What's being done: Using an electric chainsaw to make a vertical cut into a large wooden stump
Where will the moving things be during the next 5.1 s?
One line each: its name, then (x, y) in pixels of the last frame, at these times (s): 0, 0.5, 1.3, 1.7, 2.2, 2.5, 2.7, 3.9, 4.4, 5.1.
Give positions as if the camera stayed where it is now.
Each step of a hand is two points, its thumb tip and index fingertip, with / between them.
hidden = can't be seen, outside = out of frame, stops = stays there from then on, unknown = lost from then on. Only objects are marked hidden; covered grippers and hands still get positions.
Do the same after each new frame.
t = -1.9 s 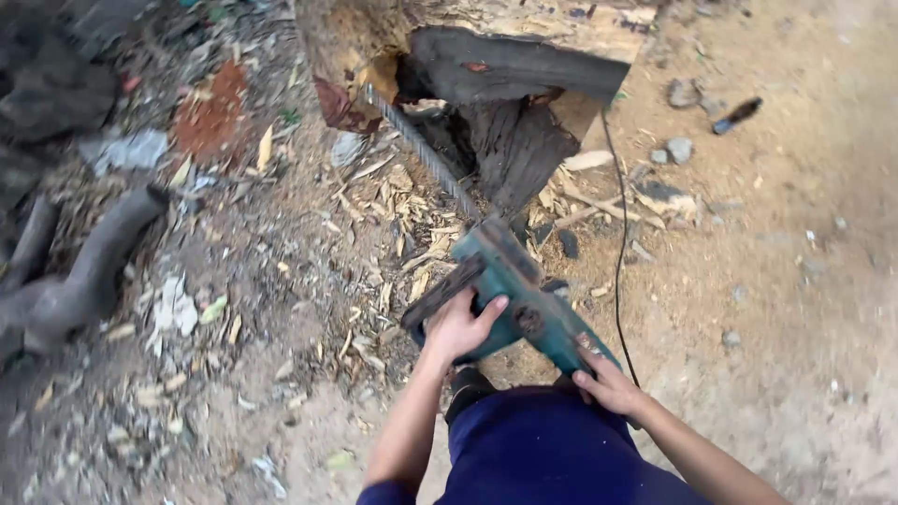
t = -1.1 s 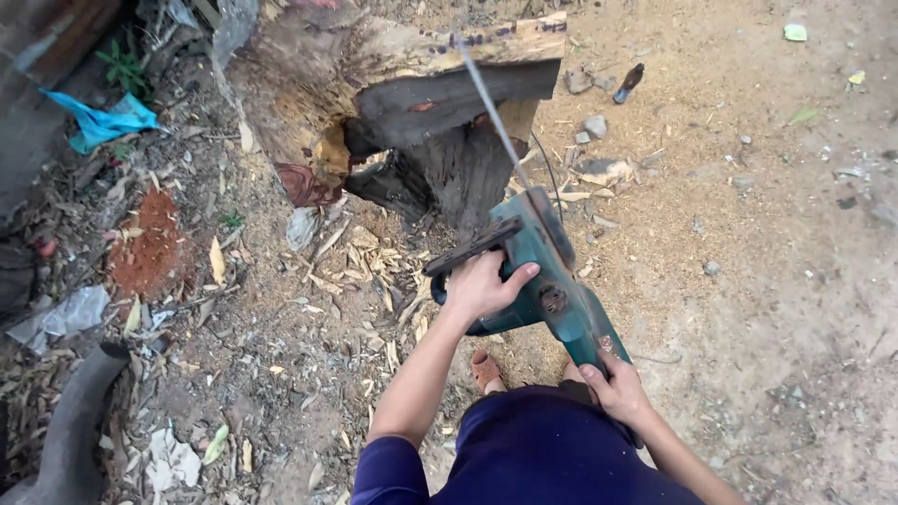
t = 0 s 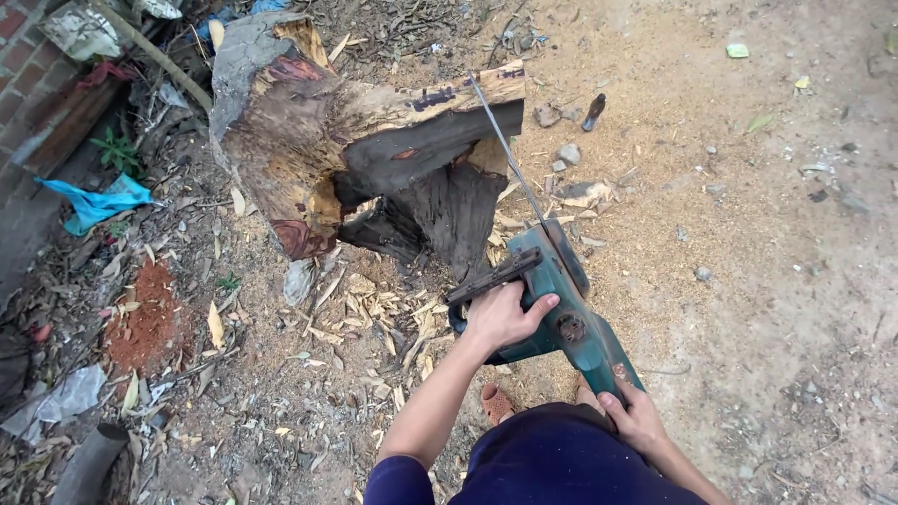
teal electric chainsaw: (561, 304) (607, 299) (617, 291) (627, 291) (622, 289) (617, 285) (616, 286) (629, 294) (633, 302) (631, 312)
left hand: (555, 295)/(517, 311) (595, 289)/(565, 300) (615, 286)/(579, 304) (625, 286)/(588, 303) (619, 283)/(580, 305) (614, 281)/(573, 305) (612, 283)/(572, 304) (630, 288)/(586, 308) (636, 296)/(593, 311) (634, 311)/(598, 318)
right hand: (603, 395)/(602, 389) (671, 397)/(678, 389) (689, 381)/(695, 362) (693, 381)/(698, 387) (693, 378)/(694, 365) (689, 375)/(692, 358) (686, 375)/(694, 352) (693, 384)/(697, 386) (688, 394)/(685, 408) (690, 401)/(677, 385)

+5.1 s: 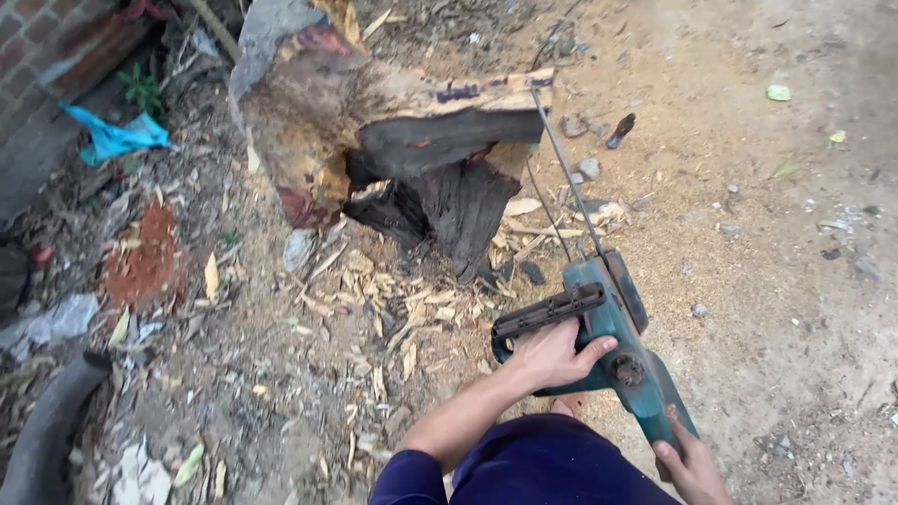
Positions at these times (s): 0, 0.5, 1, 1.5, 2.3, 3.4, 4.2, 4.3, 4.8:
teal electric chainsaw: (615, 339) (489, 288) (455, 304) (430, 300) (438, 285) (413, 281) (402, 270) (411, 271) (420, 271)
left hand: (614, 340)/(580, 340) (483, 282)/(457, 293) (447, 296)/(424, 303) (421, 291)/(398, 304) (432, 273)/(405, 292) (401, 271)/(374, 285) (388, 260)/(365, 271) (399, 260)/(373, 271) (408, 262)/(383, 271)
right hand: (657, 436)/(649, 418) (528, 370)/(522, 373) (486, 383)/(484, 391) (469, 375)/(472, 386) (486, 358)/(479, 359) (447, 358)/(444, 369) (437, 344)/(433, 358) (441, 346)/(438, 352) (451, 348)/(444, 364)

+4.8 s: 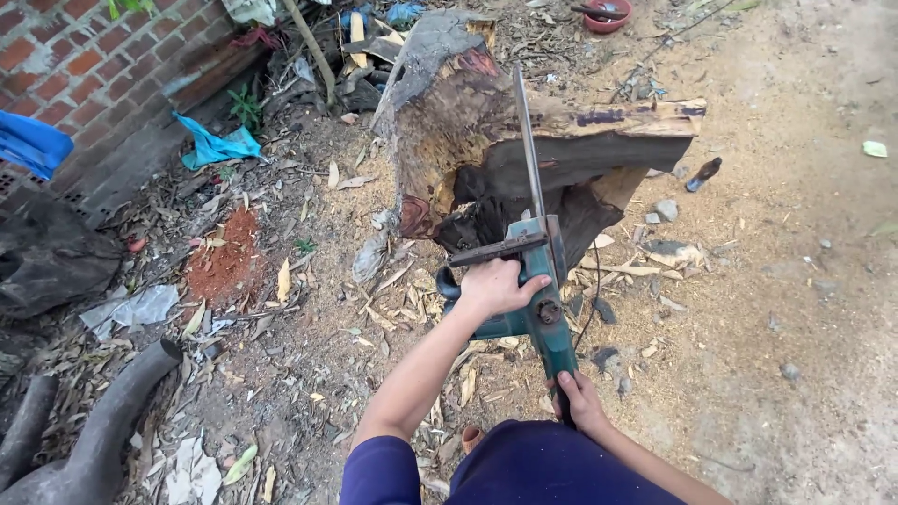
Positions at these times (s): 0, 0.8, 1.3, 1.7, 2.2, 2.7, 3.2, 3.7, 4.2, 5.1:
teal electric chainsaw: (542, 289) (534, 307) (518, 317) (496, 325) (498, 320) (490, 339) (497, 338) (490, 350) (491, 352) (497, 361)
left hand: (549, 277)/(511, 285) (538, 295)/(503, 303) (518, 307)/(487, 316) (494, 311)/(465, 326) (497, 305)/(468, 323) (486, 326)/(459, 345) (494, 326)/(469, 341) (487, 339)/(460, 358) (487, 340)/(462, 360) (496, 347)/(469, 365)
right hand: (561, 372)/(548, 388) (556, 392)/(547, 390) (548, 401)/(540, 405) (535, 402)/(532, 418) (538, 395)/(529, 414) (535, 414)/(529, 428) (539, 408)/(532, 432) (540, 426)/(535, 445) (542, 430)/(536, 443) (547, 441)/(541, 456)

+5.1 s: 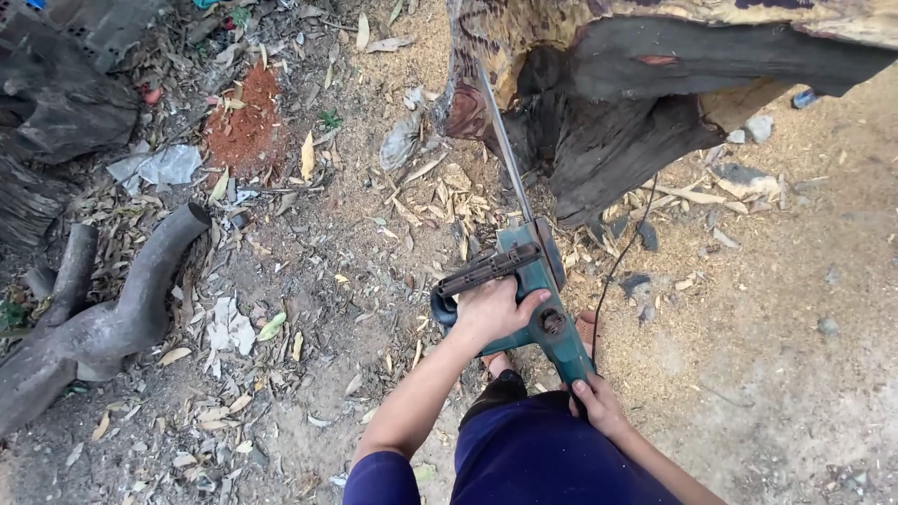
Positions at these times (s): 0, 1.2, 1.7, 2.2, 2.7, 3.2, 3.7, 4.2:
teal electric chainsaw: (539, 297) (547, 282) (546, 273) (555, 265) (547, 255) (549, 275) (539, 286) (558, 309)
left hand: (546, 291)/(509, 301) (557, 273)/(517, 282) (558, 264)/(515, 273) (571, 257)/(524, 263) (560, 249)/(515, 259) (562, 266)/(519, 274) (550, 275)/(508, 284) (571, 317)/(550, 310)
right hand: (576, 381)/(564, 390) (579, 363)/(564, 376) (576, 354)/(561, 367) (579, 346)/(562, 359) (573, 337)/(556, 351) (574, 358)/(558, 373) (565, 369)/(551, 383) (547, 387)/(547, 406)

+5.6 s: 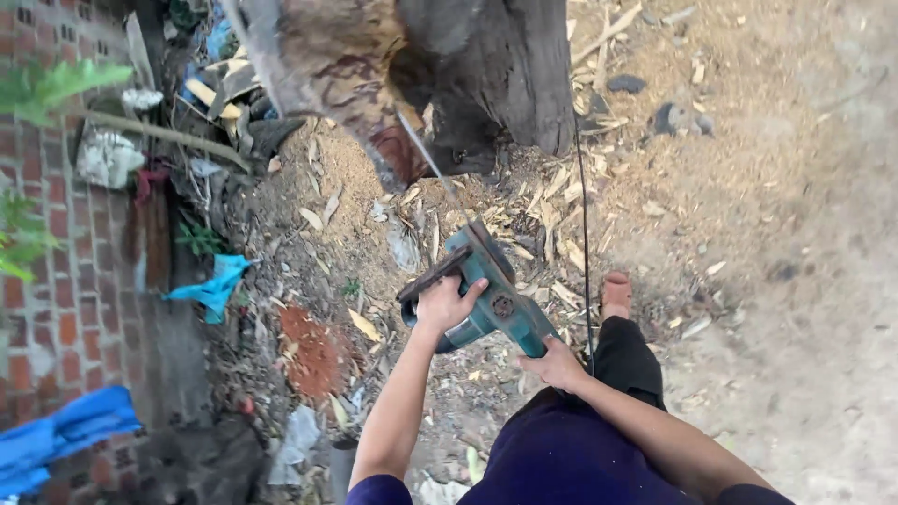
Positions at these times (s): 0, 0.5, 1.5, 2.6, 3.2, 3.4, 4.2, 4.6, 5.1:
teal electric chainsaw: (490, 288) (477, 287) (474, 285) (474, 283) (471, 279) (473, 280) (479, 283) (473, 272) (470, 272)
left hand: (487, 282)/(465, 297) (470, 279)/(447, 298) (466, 278)/(446, 292) (464, 279)/(447, 292) (462, 271)/(443, 284) (465, 273)/(446, 287) (470, 276)/(452, 291) (465, 267)/(445, 282) (461, 266)/(442, 279)
right hand: (513, 359)/(534, 355) (494, 353)/(519, 342) (489, 350)/(507, 343) (489, 349)/(508, 339) (482, 343)/(505, 338) (483, 342)/(504, 336) (496, 344)/(516, 341) (487, 338)/(504, 333) (485, 337)/(507, 326)

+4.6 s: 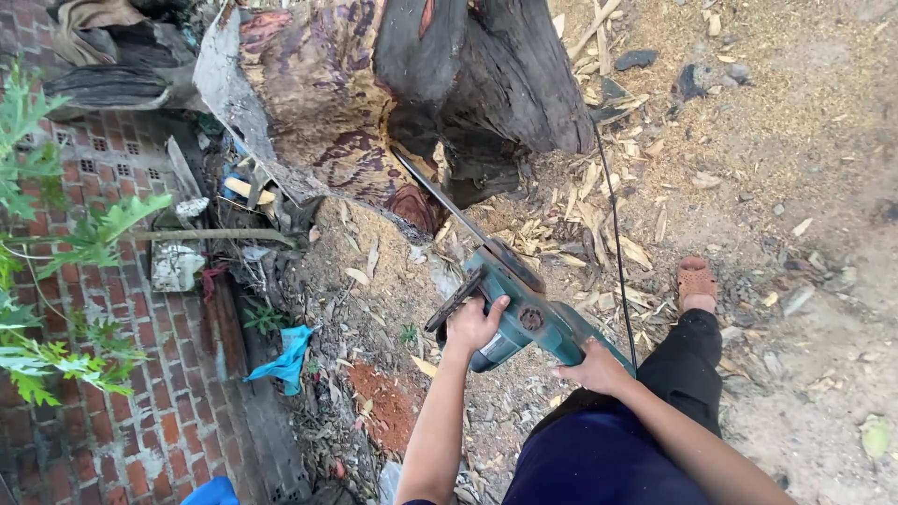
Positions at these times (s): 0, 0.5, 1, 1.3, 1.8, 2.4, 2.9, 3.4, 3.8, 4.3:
right hand: (548, 372)/(565, 361) (546, 369)/(568, 350) (551, 372)/(573, 359) (556, 375)/(579, 367) (549, 369)/(569, 360) (555, 375)/(579, 367) (557, 373)/(582, 367) (549, 375)/(575, 365) (556, 373)/(580, 364) (559, 364)/(575, 355)

